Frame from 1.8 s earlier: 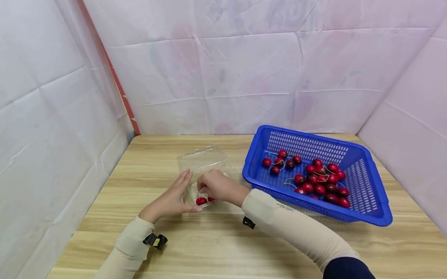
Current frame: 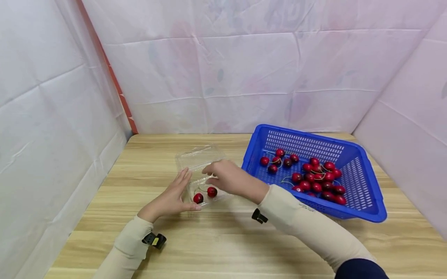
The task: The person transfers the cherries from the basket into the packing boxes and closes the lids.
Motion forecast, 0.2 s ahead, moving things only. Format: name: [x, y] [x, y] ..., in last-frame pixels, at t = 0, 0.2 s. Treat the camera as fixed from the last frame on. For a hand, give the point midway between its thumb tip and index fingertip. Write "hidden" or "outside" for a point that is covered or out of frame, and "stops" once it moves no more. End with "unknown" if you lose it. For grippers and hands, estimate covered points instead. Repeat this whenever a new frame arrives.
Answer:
right hand: [210, 180] [223, 167]

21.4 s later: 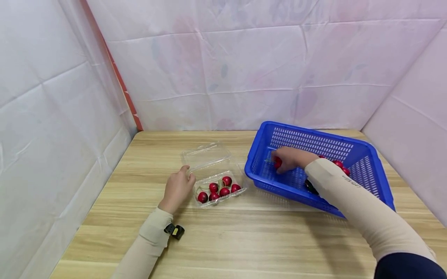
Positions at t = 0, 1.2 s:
pair of red cherries: [278, 161] [283, 148]
right hand: [284, 169] [287, 154]

